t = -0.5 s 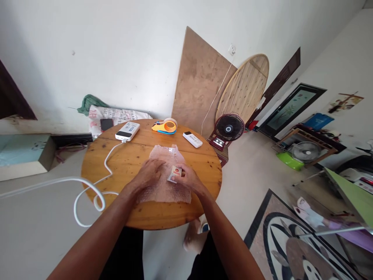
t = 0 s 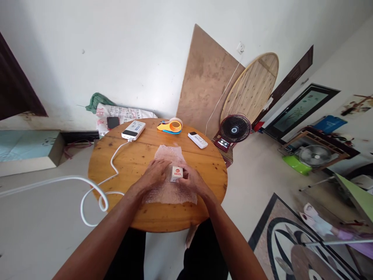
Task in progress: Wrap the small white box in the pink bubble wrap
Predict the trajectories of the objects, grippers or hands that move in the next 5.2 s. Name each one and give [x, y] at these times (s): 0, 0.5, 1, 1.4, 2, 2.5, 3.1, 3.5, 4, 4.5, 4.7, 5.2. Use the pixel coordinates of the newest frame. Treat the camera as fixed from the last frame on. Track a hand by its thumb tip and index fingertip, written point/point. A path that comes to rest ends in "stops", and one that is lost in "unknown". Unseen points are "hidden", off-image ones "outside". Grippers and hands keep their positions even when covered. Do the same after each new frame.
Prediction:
pink bubble wrap sheet: [170, 177] [169, 177] [171, 177] [173, 177] [174, 177] [176, 166] [179, 163] [176, 163] stops
left hand: [163, 174]/[172, 164] [164, 173]/[172, 164] [165, 172]/[172, 163] [162, 206]/[175, 191] [164, 203]/[168, 201] [168, 177]/[168, 180] [178, 169]/[173, 168] stops
right hand: [179, 181]/[176, 167] [180, 181]/[178, 170] [180, 180]/[178, 169] [179, 181]/[179, 168] [182, 181]/[178, 168] [192, 169]/[186, 165] [185, 169]/[187, 170] stops

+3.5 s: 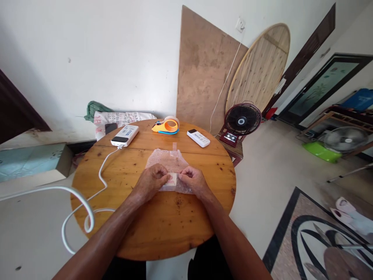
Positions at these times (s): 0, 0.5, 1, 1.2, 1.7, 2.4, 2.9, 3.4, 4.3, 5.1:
pink bubble wrap sheet: [170, 170] [169, 172] [169, 171] [169, 171] [169, 171] [168, 171] [166, 171] [161, 172] [162, 171] [167, 167]
left hand: [169, 175]/[166, 178] [169, 176]/[166, 179] [169, 176]/[165, 179] [169, 177]/[166, 178] [169, 176]/[167, 178] [169, 177]/[167, 175] [162, 176]/[162, 169] [145, 182]/[139, 176] [155, 180]/[152, 185] [166, 185]/[169, 187]
right hand: [179, 175]/[182, 178] [179, 178]/[183, 180] [178, 178]/[183, 180] [178, 178]/[183, 180] [179, 176]/[183, 179] [179, 175]/[183, 174] [169, 186]/[169, 184] [168, 187]/[170, 186] [168, 185]/[164, 186] [173, 186]/[169, 165]

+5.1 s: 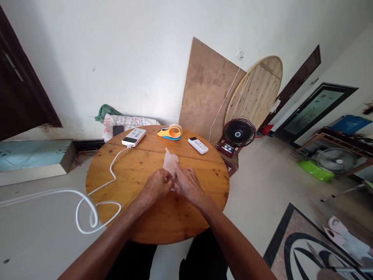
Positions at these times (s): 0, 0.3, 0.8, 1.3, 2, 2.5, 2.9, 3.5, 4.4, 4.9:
pink bubble wrap sheet: [171, 166] [171, 166] [175, 170] [179, 172] [175, 170] [177, 171] [177, 171] [176, 169] [171, 169] [171, 168]
left hand: [169, 182]/[172, 184] [170, 187]/[175, 186] [169, 189]/[175, 187] [175, 186]/[175, 189] [172, 183]/[173, 187] [173, 183]/[173, 189] [173, 184]/[175, 188] [172, 184]/[176, 183] [164, 183]/[170, 180] [176, 176]/[170, 180]
right hand: [175, 183]/[173, 164] [179, 186]/[174, 166] [184, 173]/[184, 164] [190, 170]/[189, 173] [181, 180]/[186, 185] [185, 176]/[187, 183] [186, 177]/[187, 182] [178, 171]/[179, 176] [174, 184]/[171, 179] [176, 184]/[174, 184]

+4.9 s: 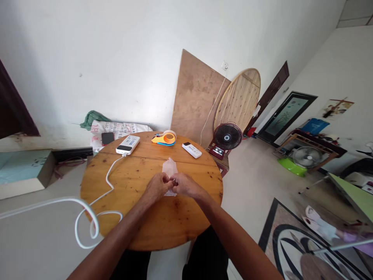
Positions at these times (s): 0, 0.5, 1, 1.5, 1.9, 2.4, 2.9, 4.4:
pink bubble wrap sheet: [170, 173] [170, 174] [171, 174] [171, 174] [170, 174] [170, 174] [170, 171] [169, 186]
left hand: [175, 181]/[169, 185] [169, 183]/[168, 185] stops
right hand: [175, 188]/[173, 188] [178, 172]/[177, 175] [173, 162]/[174, 166] [177, 163]/[176, 164] [170, 164]/[173, 167] [171, 164]/[173, 166] [173, 159]/[175, 161] [173, 186]/[169, 184]

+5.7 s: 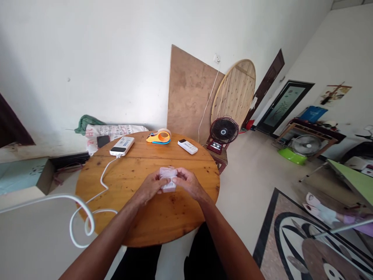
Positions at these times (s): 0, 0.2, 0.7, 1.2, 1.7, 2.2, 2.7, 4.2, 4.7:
right hand: [172, 181]/[171, 176] [171, 187]/[171, 176] [175, 178]/[173, 175] [177, 173]/[174, 172] [171, 175]/[167, 175] [171, 186]/[166, 176] [173, 188]/[168, 183] [169, 185]/[170, 174] [169, 184]/[172, 171]

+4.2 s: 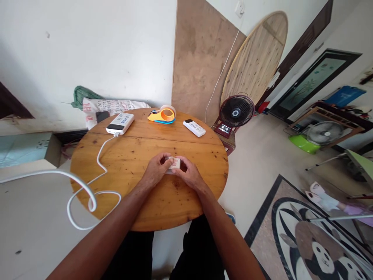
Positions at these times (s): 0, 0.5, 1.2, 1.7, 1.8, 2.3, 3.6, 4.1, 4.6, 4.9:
left hand: [173, 158]/[172, 157] [168, 163]/[175, 163] [164, 160]/[165, 153] [167, 159]/[167, 155] [167, 160]/[169, 157] [169, 162]/[170, 158] stops

